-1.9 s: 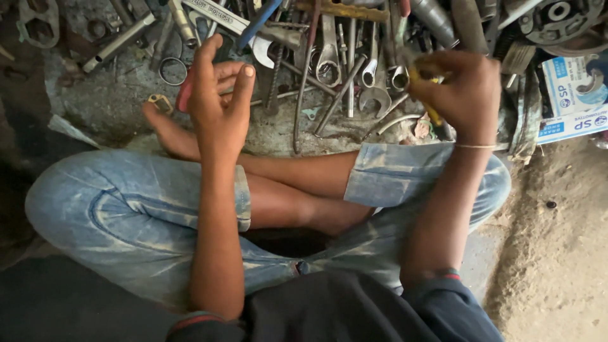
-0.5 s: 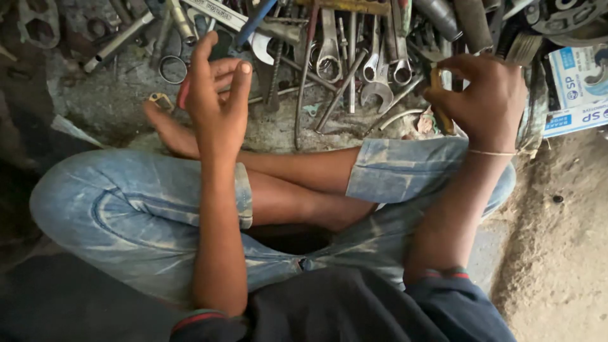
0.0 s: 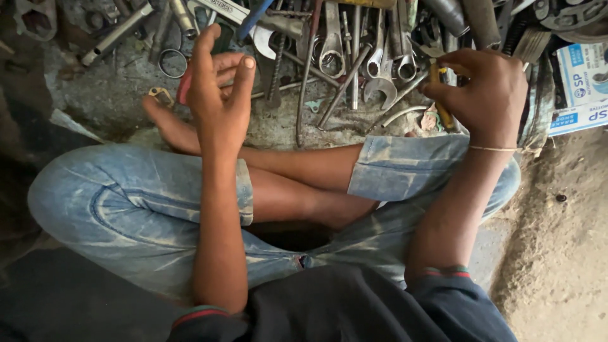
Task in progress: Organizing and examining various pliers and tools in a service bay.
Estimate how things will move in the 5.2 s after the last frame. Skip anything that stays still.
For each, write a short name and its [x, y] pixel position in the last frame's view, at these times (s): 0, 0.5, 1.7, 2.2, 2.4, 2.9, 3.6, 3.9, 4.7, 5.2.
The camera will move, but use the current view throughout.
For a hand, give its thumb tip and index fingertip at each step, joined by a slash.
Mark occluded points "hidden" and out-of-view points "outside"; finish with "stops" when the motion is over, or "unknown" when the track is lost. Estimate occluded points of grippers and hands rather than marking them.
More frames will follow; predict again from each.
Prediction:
yellow-handled circlip pliers: [441, 72] [437, 73] [438, 49] [433, 69] [433, 67] [435, 62] [429, 41] [419, 38] [408, 34] [432, 27]
left hand: [248, 62]/[214, 29] [248, 64]/[213, 29] [249, 66]/[214, 33] [250, 66]/[214, 31] [251, 65]/[216, 29] [249, 68]/[214, 32] [250, 69]/[216, 35] [253, 68]/[218, 34] [259, 65]/[227, 30] [258, 63]/[226, 28]
right hand: [432, 88]/[446, 62] [429, 85]/[441, 61] [437, 57]/[449, 31] [424, 75]/[438, 53] [424, 75]/[437, 51] [431, 61]/[440, 40] [423, 58]/[437, 29] [415, 56]/[425, 31] [396, 56]/[413, 37] [425, 42]/[438, 40]

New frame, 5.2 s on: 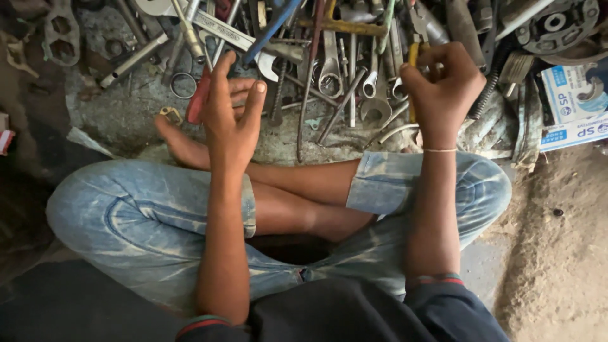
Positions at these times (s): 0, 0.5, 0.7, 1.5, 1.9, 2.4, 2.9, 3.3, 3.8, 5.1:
yellow-handled circlip pliers: [419, 52] [475, 37] [484, 22] [371, 51] [374, 48] [375, 44] [371, 49] [371, 48] [375, 47] [378, 51]
left hand: [260, 86]/[231, 55] [262, 88]/[231, 58] [264, 90]/[234, 59] [268, 91]/[237, 58] [270, 90]/[237, 57] [271, 89]/[238, 55] [271, 89]/[239, 56] [272, 88]/[239, 54] stops
right hand: [413, 65]/[425, 64] [501, 57]/[468, 45] [537, 73]/[480, 37] [401, 83]/[361, 46] [425, 60]/[366, 48] [425, 54]/[371, 42] [394, 71]/[373, 68] [393, 72]/[368, 70] [409, 63]/[368, 38] [399, 77]/[374, 43]

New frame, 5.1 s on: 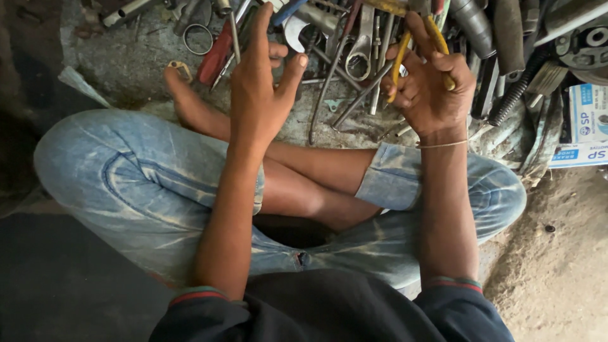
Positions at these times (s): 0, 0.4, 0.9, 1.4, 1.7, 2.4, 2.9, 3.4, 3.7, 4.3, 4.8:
yellow-handled circlip pliers: [418, 28] [407, 39] [371, 39] [362, 33] [355, 38] [353, 28] [355, 34] [387, 26] [415, 28] [436, 19] [375, 26]
left hand: [304, 57]/[265, 6] [304, 58]/[266, 12] [304, 59]/[263, 10] [302, 58]/[262, 3] [303, 59]/[265, 4] [303, 61]/[266, 6] [300, 59]/[262, 5] [301, 58]/[259, 4] [299, 60]/[255, 6] [296, 54]/outside [314, 83]/[357, 68]
right hand: [439, 60]/[413, 19] [422, 76]/[395, 24] [384, 76]/[355, 30] [376, 78]/[346, 33] [362, 87]/[340, 39] [353, 72]/[336, 35] [360, 80]/[339, 44] [376, 90]/[369, 38] [389, 97]/[397, 33] [401, 76]/[431, 24] [381, 57]/[378, 31]

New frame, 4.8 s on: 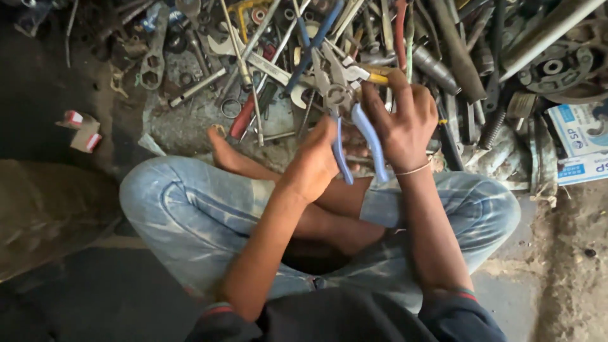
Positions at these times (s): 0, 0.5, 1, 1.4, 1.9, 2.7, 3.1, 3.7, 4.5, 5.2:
yellow-handled circlip pliers: [363, 78] [369, 77] [376, 85] [379, 88] [384, 83] [402, 74] [403, 68] [369, 81] [368, 80] [375, 77]
blue-handled combination pliers: [342, 106] [341, 112] [348, 122] [343, 128] [336, 123] [367, 102] [374, 85] [341, 97] [322, 98] [325, 92]
left hand: [316, 121]/[352, 110] [355, 145]/[368, 121] [352, 156]/[365, 137] [338, 156]/[355, 152] [334, 148]/[348, 150] [316, 136]/[365, 136] [341, 141]/[361, 123] [365, 160]/[332, 97] [322, 137]/[334, 119] [330, 143]/[326, 110]
right hand: [371, 102]/[365, 82] [369, 103]/[371, 81] [361, 117]/[376, 86] [369, 121]/[381, 90] [384, 100]/[391, 101] [381, 108]/[395, 103] [381, 104]/[394, 94] [351, 123]/[365, 108] [372, 147]/[382, 118] [373, 136]/[388, 113]

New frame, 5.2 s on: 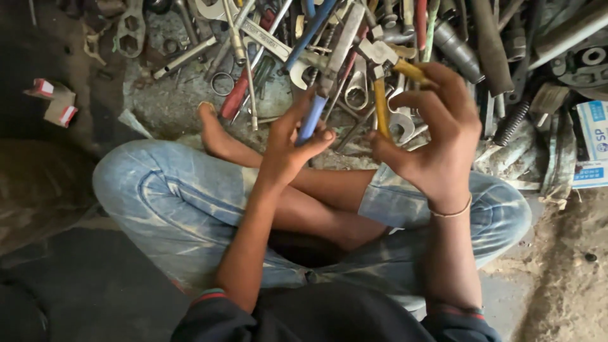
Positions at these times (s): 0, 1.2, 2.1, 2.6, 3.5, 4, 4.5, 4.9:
yellow-handled circlip pliers: [385, 68] [435, 74] [371, 104] [349, 133] [353, 126] [353, 120] [378, 108] [416, 94]
blue-handled combination pliers: [327, 82] [278, 80] [299, 84] [303, 89] [314, 93] [315, 83] [332, 95] [310, 88]
left hand: [332, 138]/[327, 101] [298, 119]/[295, 84] [290, 127]/[318, 105] [283, 124]/[314, 137] [303, 149]/[313, 139] [310, 136]/[308, 123] [304, 145]/[306, 133] [290, 146]/[294, 134]
right hand: [380, 133]/[398, 108] [426, 104]/[442, 103] [358, 158]/[343, 104] [351, 171]/[340, 117] [348, 170]/[338, 119] [348, 159]/[344, 132] [383, 152]/[370, 132] [409, 141]/[391, 86]

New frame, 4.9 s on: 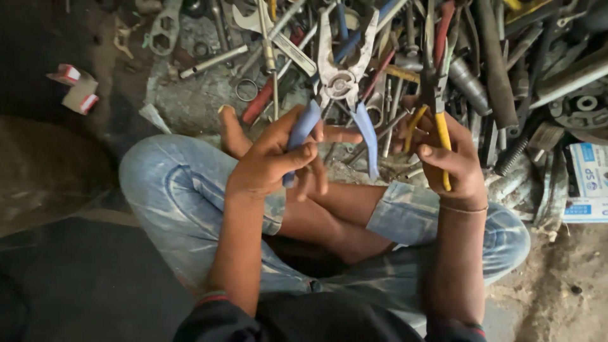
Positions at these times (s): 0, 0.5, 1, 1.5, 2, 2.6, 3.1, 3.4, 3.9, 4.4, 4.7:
yellow-handled circlip pliers: [434, 110] [419, 110] [413, 111] [397, 115] [405, 109] [394, 103] [395, 98] [395, 94] [411, 87] [407, 91] [418, 86]
blue-handled combination pliers: [338, 93] [304, 99] [325, 86] [327, 85] [267, 124] [288, 50] [302, 60] [277, 55] [208, 72] [331, 82] [60, 147]
left hand: [314, 146]/[316, 135] [287, 155]/[314, 122] [312, 136]/[315, 107] [313, 129]/[316, 116] [288, 144]/[267, 98] [282, 96]/[290, 107] [269, 101]/[278, 100] [254, 103]/[271, 105] [197, 112]/[227, 112] [286, 105]/[286, 110] [128, 135]/[177, 146]
right hand: [425, 152]/[409, 102] [413, 151]/[397, 103] [406, 149]/[391, 102] [391, 152]/[380, 122] [394, 147]/[388, 118] [386, 138]/[379, 112] [385, 133]/[381, 114] [388, 128]/[381, 103] [398, 120]/[388, 98] [400, 121]/[389, 96] [408, 116]/[397, 85]

